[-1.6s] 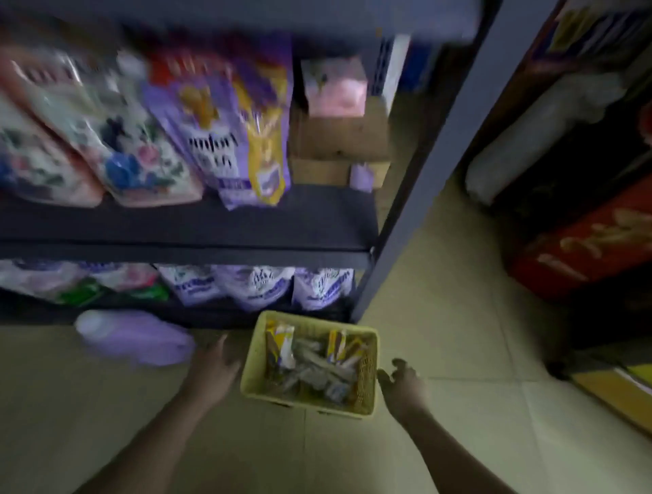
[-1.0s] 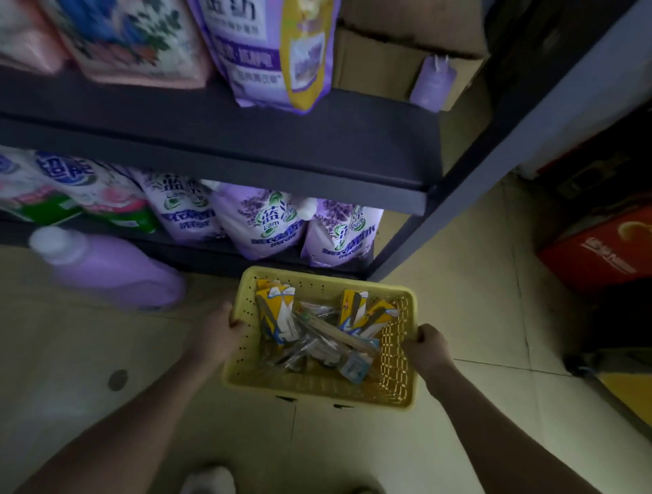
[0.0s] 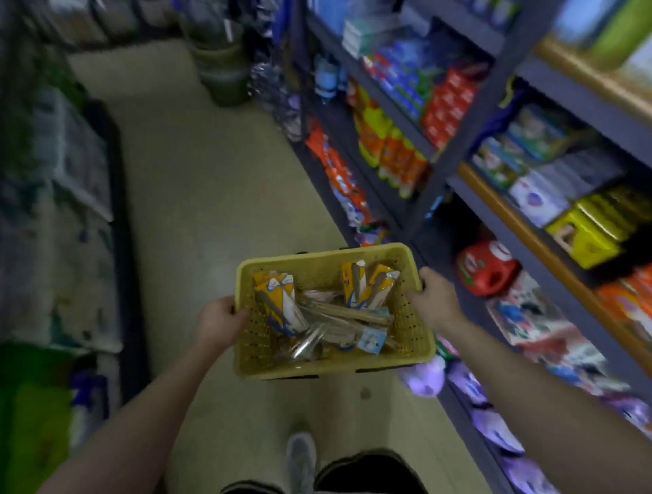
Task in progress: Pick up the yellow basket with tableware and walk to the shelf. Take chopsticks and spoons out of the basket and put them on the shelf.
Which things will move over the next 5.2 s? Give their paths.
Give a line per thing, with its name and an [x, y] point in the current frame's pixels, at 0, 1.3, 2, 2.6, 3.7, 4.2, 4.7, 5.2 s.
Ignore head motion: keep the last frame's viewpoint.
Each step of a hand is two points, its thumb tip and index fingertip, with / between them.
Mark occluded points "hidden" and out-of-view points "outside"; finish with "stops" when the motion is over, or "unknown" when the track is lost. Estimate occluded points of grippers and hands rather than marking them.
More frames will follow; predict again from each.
yellow plastic basket: [334, 311] [175, 1] outside outside [216, 32] stops
packaged wooden chopsticks with green tag: [346, 313] [346, 313] [346, 313] [346, 313] hidden [214, 13] outside outside
long spoon in clear bag with blue tag: [344, 331] [344, 331] [344, 331] [344, 331] hidden [211, 14] outside outside
bunch of spoons in yellow card packs: [282, 304] [282, 304] [282, 304] [282, 304] [282, 304] [282, 304] [219, 30] [216, 22]
left hand: [247, 310]/[248, 313] [132, 1]/[133, 4] outside outside [208, 16]/[213, 19] [209, 7]/[212, 11] [210, 0]/[208, 1] outside
right hand: [409, 289]/[415, 296] outside outside outside [217, 42]/[227, 43] [209, 17]/[214, 21] [214, 24]/[224, 33] [215, 17]/[216, 21]

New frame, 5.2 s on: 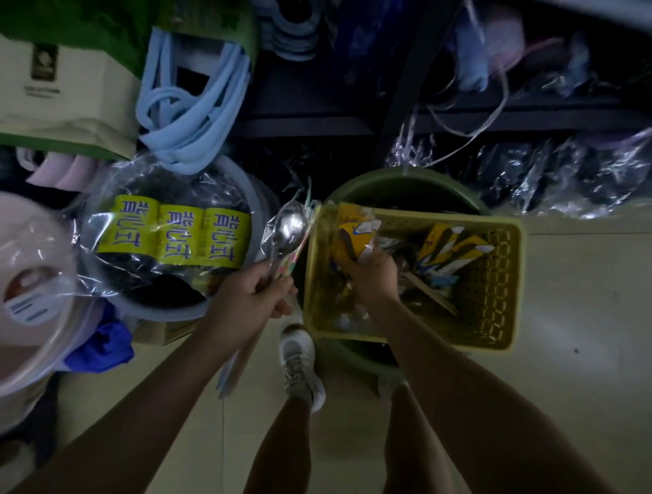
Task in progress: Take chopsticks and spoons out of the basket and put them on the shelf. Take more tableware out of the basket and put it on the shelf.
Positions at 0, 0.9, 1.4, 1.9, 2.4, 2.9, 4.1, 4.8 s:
bundle of packaged spoons with white-backed cards: [450, 255] [450, 255] [450, 255] [450, 255] [450, 255] [450, 255] [450, 255] [415, 279]

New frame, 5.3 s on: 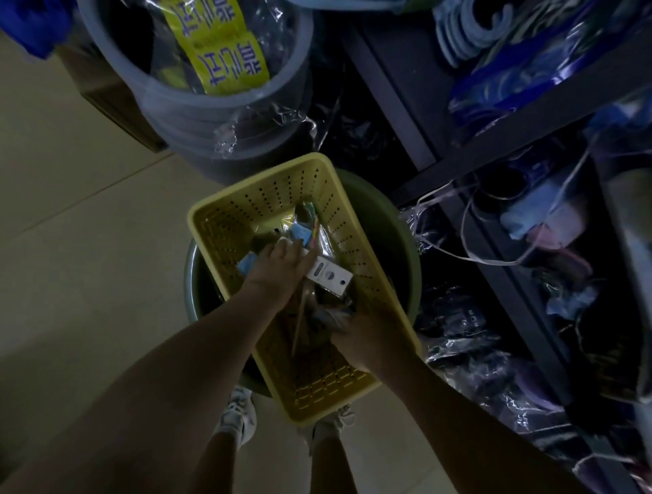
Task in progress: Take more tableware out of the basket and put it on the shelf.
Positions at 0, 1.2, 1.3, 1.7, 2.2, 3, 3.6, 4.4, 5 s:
bundle of packaged spoons with white-backed cards: [324, 277] [292, 264] [291, 266] [322, 316] hidden hidden hidden hidden hidden
packaged wooden chopsticks with green tag: [304, 295] hidden hidden [391, 368] hidden hidden hidden hidden hidden
left hand: [293, 289]/[316, 240] [250, 251]/[252, 260] [248, 264]/[245, 284] [322, 324]/[321, 297] unknown
right hand: [332, 331]/[341, 342] [282, 294]/[309, 278] [286, 297]/[304, 276] [320, 397]/[316, 333] unknown

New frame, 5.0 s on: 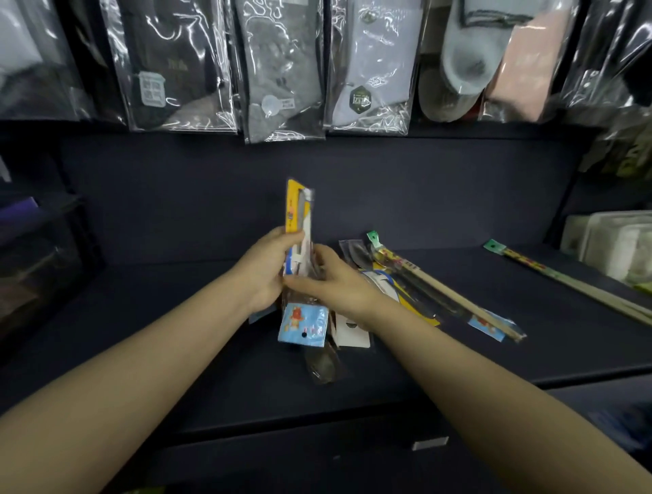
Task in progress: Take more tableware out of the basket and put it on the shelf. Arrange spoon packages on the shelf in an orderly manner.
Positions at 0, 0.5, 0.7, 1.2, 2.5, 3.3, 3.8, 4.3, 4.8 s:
bundle of packaged spoons with white-backed cards: [302, 275] [315, 290] [320, 290] [315, 310] [327, 322] stops
packaged wooden chopsticks with green tag: [446, 287] [446, 287] [446, 287] [446, 287] [571, 275] hidden hidden hidden hidden
long spoon in clear bag with blue tag: [433, 290] [433, 290] [433, 290] [433, 290] [500, 294] [423, 287] stops
long spoon in clear bag with blue tag: [306, 295] [321, 290] [319, 292] [296, 300] [323, 310] stops
left hand: [306, 233]/[314, 232] [321, 271]/[334, 263] [302, 256]/[305, 236] [305, 250]/[315, 227] [548, 329]/[533, 300] outside outside outside outside
right hand: [291, 281]/[298, 261] [312, 254]/[310, 261] [331, 261]/[338, 259] [334, 252]/[338, 268] [560, 280]/[544, 266] outside outside outside outside

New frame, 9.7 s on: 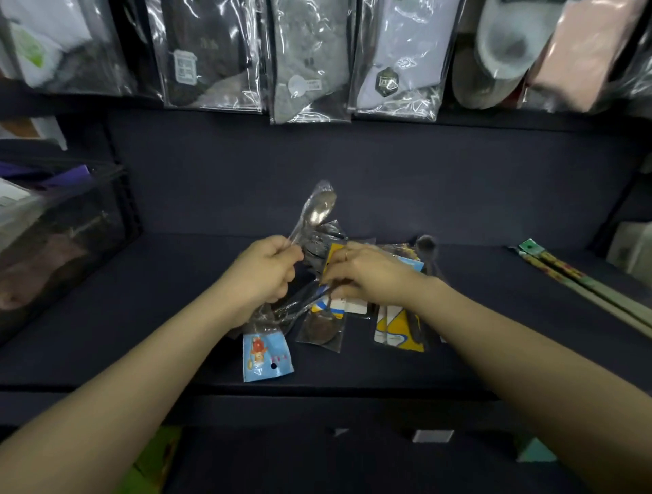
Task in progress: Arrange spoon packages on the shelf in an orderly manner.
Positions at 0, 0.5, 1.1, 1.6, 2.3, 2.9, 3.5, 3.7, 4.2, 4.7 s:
long spoon in clear bag with blue tag: [292, 280] [302, 272] [310, 274] [331, 282] [390, 269] [503, 289] [462, 281] stops
long spoon in clear bag with blue tag: [341, 283] [370, 233] [311, 283] [330, 286] [411, 262] [518, 295] [474, 282] stops
few spoons in yellow and blue card packs: [237, 293] [237, 293] [237, 293] [237, 293] [237, 293] [237, 293] [237, 293] [237, 293] [239, 293] [208, 316]
left hand: [299, 246]/[295, 261] [308, 233]/[313, 245] [315, 236]/[325, 252] [342, 248]/[353, 260] [384, 236]/[399, 232] [428, 301]/[410, 271] [370, 280]/[354, 244] [340, 307]/[303, 261] [272, 302]/[242, 262] [204, 327]/[174, 341]
right hand: [327, 295]/[323, 280] [373, 226]/[372, 231] [388, 259]/[388, 249] [435, 232]/[425, 231] [426, 230]/[428, 248] [489, 270]/[484, 266] [390, 263]/[378, 241] [330, 270]/[330, 247] [331, 262]/[345, 234] [223, 310]/[208, 279]

